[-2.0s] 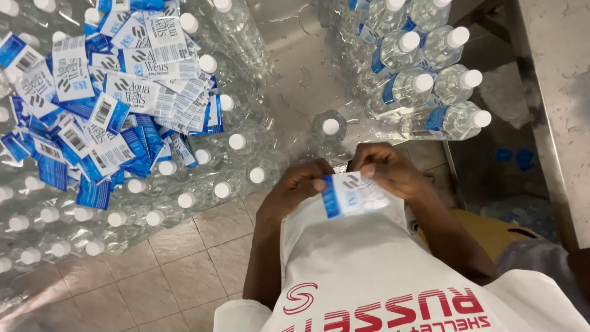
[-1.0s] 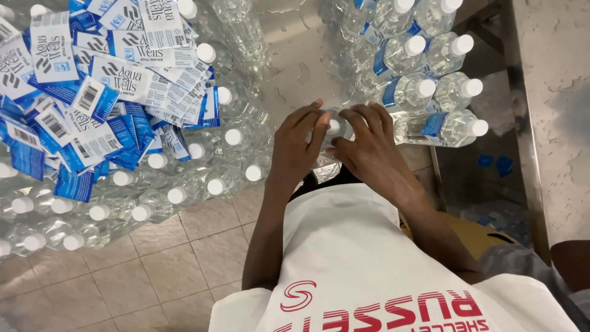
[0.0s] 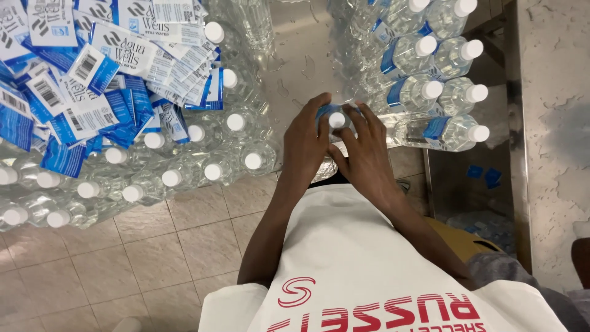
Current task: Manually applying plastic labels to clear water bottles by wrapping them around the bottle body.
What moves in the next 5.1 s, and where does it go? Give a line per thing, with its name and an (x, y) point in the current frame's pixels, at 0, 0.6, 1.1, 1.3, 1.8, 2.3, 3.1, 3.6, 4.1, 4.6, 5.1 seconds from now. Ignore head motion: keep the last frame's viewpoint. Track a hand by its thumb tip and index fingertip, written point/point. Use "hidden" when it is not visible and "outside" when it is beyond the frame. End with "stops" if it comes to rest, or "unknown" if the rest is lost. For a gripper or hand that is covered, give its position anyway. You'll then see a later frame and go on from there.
left hand: (324, 115)/(328, 93) (325, 112)/(332, 100) (319, 122)/(323, 92) (316, 122)/(319, 95) (319, 121)/(325, 98) (316, 119)/(320, 95) (325, 112)/(335, 92) (326, 105)/(330, 92) (317, 116)/(322, 97) (319, 128)/(322, 98) (308, 136)/(309, 111)
right hand: (328, 144)/(336, 134) (327, 148)/(337, 137) (325, 149)/(334, 146) (326, 147)/(335, 141) (325, 148)/(344, 134) (329, 142)/(345, 126) (324, 141)/(336, 102) (321, 142)/(345, 98) (333, 147)/(340, 135) (332, 147)/(340, 141) (337, 141)/(363, 104)

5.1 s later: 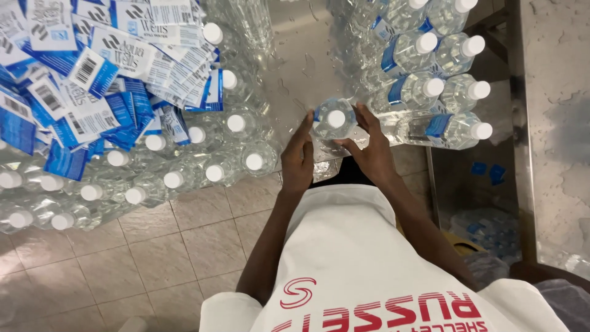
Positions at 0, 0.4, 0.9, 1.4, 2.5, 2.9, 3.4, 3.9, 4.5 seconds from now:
blue and white plastic sleeve label: (333, 119) (333, 119) (336, 115) (335, 112) (344, 94) (348, 89) (351, 92) (347, 100) (336, 114)
clear water bottle with white cap: (332, 124) (332, 123) (334, 118) (334, 116) (346, 105) (351, 102) (353, 104) (348, 110) (337, 116)
left hand: (309, 137)/(310, 112) (321, 132)/(309, 103) (322, 101)/(321, 91) (326, 106)/(333, 93) (333, 104)/(336, 73) (333, 102)/(341, 85) (342, 91)/(344, 68) (348, 119)/(336, 85) (329, 138)/(318, 114)
right hand: (338, 141)/(363, 104) (341, 141)/(351, 106) (360, 111)/(352, 91) (345, 106)/(329, 97) (363, 90)/(347, 81) (369, 85)/(351, 77) (372, 102)/(355, 79) (366, 107)/(365, 82) (332, 129)/(352, 127)

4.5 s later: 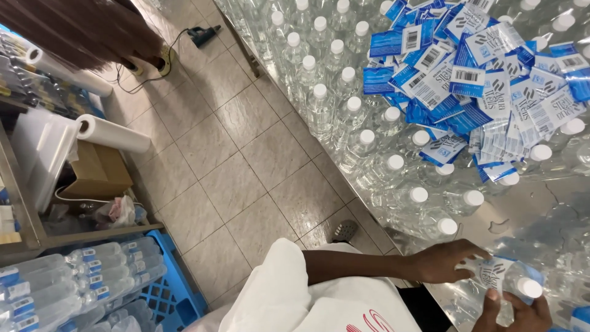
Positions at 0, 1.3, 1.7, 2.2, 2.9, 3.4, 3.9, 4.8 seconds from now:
blue and white plastic sleeve label: (505, 276) (498, 270) (501, 273) (495, 274) (495, 273) (494, 275) (492, 275) (486, 276)
clear water bottle with white cap: (503, 278) (498, 272) (501, 276) (495, 275) (495, 274) (495, 275) (494, 275) (484, 273)
left hand: (471, 276)/(489, 257) (472, 263)/(471, 264) (477, 258)/(474, 260) (479, 251)/(474, 253) (466, 266)/(467, 265) (463, 270)/(465, 267) (465, 279)/(466, 275) (458, 278)/(456, 276)
right hand: (494, 279)/(498, 296) (482, 280)/(495, 288) (477, 278)/(551, 294) (466, 273)/(538, 285) (470, 274)/(521, 275) (468, 277)/(507, 277) (469, 279)/(500, 278) (481, 298)/(487, 297)

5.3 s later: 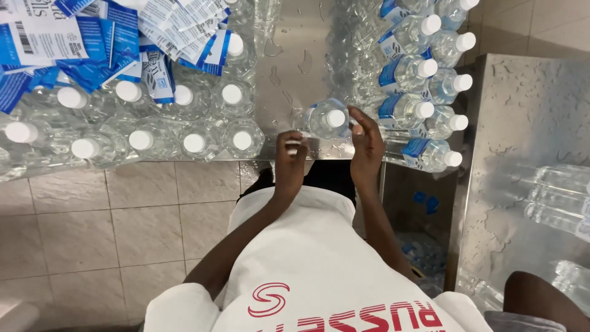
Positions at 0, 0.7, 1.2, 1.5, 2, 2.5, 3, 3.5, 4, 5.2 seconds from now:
blue and white plastic sleeve label: (327, 120) (338, 114) (329, 113) (332, 114) (330, 112) (327, 113) (329, 119) (327, 119) (323, 118) (322, 122)
left hand: (303, 146)/(301, 135) (333, 105)/(337, 86) (313, 117)/(327, 87) (319, 112)/(328, 92) (323, 108)/(324, 102) (314, 112)/(317, 90) (319, 138)/(316, 97) (323, 139)/(312, 98) (307, 135)/(296, 119) (312, 141)/(311, 141)
right hand: (357, 126)/(355, 110) (353, 120)/(337, 99) (346, 115)/(334, 100) (348, 116)/(334, 102) (351, 111)/(341, 101) (346, 125)/(345, 101) (346, 139)/(347, 123) (334, 141)/(337, 138) (337, 137)/(342, 126) (335, 137)/(336, 135)

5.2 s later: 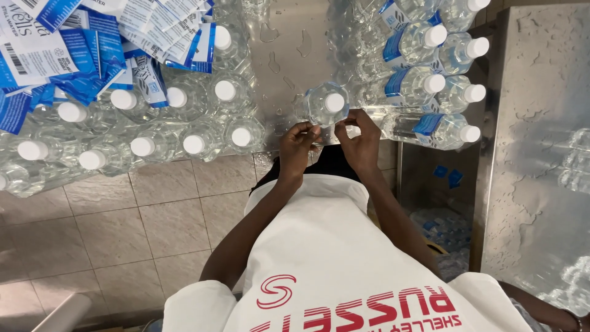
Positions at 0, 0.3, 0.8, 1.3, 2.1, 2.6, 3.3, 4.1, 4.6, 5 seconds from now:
left hand: (317, 127)/(317, 126) (316, 126)/(316, 126) (314, 127)/(314, 124) (312, 97)/(313, 76) (306, 104)/(317, 81) (308, 99)/(317, 79) (306, 107)/(302, 82) (327, 122)/(306, 86) (324, 123)/(305, 88) (324, 122)/(303, 90)
right hand: (340, 120)/(341, 118) (341, 121)/(340, 119) (356, 102)/(352, 93) (347, 93)/(340, 85) (348, 90)/(336, 79) (351, 96)/(339, 88) (328, 127)/(353, 80) (329, 124)/(345, 83) (329, 122)/(343, 87) (318, 128)/(343, 81)

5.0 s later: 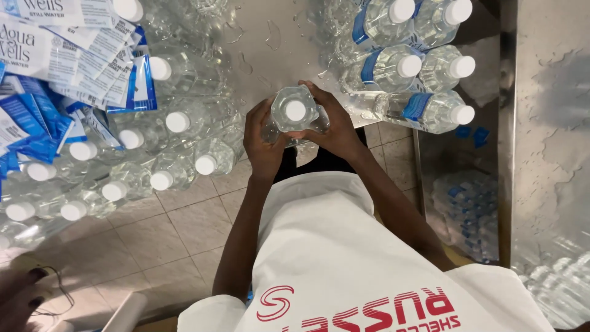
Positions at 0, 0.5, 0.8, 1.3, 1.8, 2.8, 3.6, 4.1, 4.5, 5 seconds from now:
blue and white plastic sleeve label: (294, 112) (294, 110) (288, 110) (286, 111) (281, 112) (290, 109) (291, 109) (291, 105) (294, 112) (296, 116)
left hand: (296, 129)/(268, 100) (301, 130)/(268, 100) (268, 118)/(271, 87) (274, 122)/(266, 92) (271, 130)/(262, 110) (275, 119)/(273, 107) (308, 144)/(253, 88) (302, 125)/(272, 86) (298, 131)/(277, 88) (317, 137)/(264, 84)
right hand: (291, 138)/(308, 83) (291, 134)/(304, 83) (296, 133)/(295, 82) (291, 130)/(295, 78) (290, 130)/(296, 84) (297, 133)/(310, 79) (317, 114)/(305, 83) (321, 107)/(302, 79) (292, 151)/(297, 74) (299, 136)/(311, 88)

